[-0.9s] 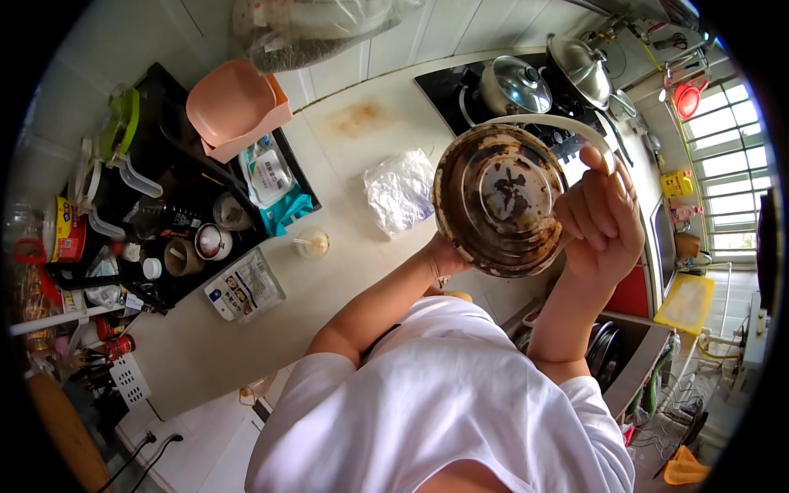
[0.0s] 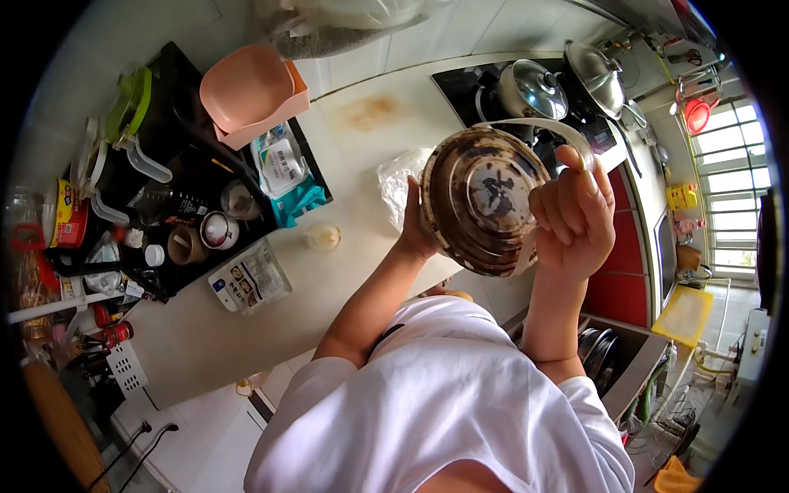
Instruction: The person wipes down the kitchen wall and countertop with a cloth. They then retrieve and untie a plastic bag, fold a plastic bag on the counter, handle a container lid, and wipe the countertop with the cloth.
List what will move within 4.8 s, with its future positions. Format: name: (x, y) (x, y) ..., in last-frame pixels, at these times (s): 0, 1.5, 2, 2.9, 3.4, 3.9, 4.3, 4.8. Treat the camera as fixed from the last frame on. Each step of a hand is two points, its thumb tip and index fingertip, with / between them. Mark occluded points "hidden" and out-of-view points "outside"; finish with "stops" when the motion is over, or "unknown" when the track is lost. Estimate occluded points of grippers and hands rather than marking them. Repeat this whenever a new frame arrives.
stained metal lidded pot with white handle: (486, 200) (495, 189) (473, 157) (471, 202) (510, 206) (517, 200) (498, 158) (468, 152)
brown-gray cloth: hidden (431, 246) (391, 248) hidden hidden (455, 261) (419, 246) (398, 255)
left hand: (407, 174)/(461, 163) (415, 194)/(449, 229) (360, 218)/(403, 225) (390, 178)/(434, 168) (436, 187)/(483, 188) (430, 204)/(489, 231) (403, 215)/(435, 229) (390, 230)/(408, 242)
right hand: (589, 176)/(556, 142) (587, 169)/(568, 144) (538, 122)/(522, 108) (573, 199)/(533, 157) (633, 198)/(604, 159) (635, 185)/(616, 156) (575, 134)/(559, 117) (511, 117)/(500, 110)

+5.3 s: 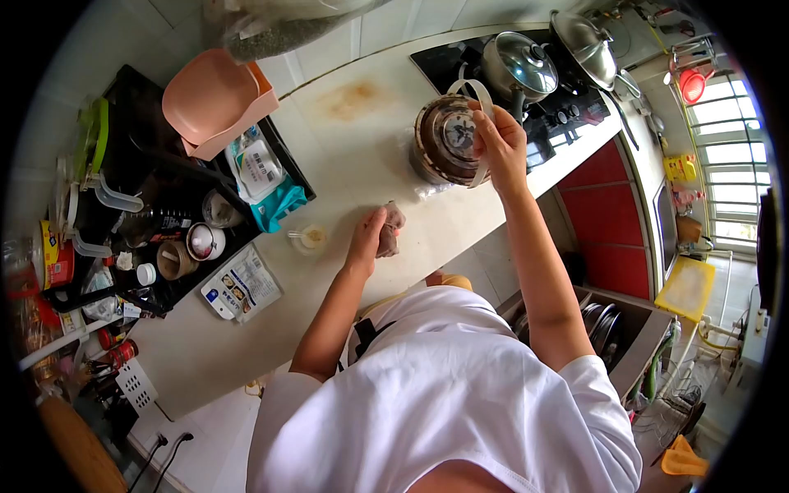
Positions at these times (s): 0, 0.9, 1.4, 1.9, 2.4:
brown-gray cloth: (390, 229) (361, 136) (302, 96) (367, 136) (390, 71)
left hand: (385, 208)/(395, 217) (372, 153)/(347, 137) (327, 107)/(301, 100) (376, 148)/(372, 140) (403, 83)/(402, 69)
right hand: (478, 112)/(466, 106) (487, 183)/(489, 172) (472, 189)/(481, 170) stops

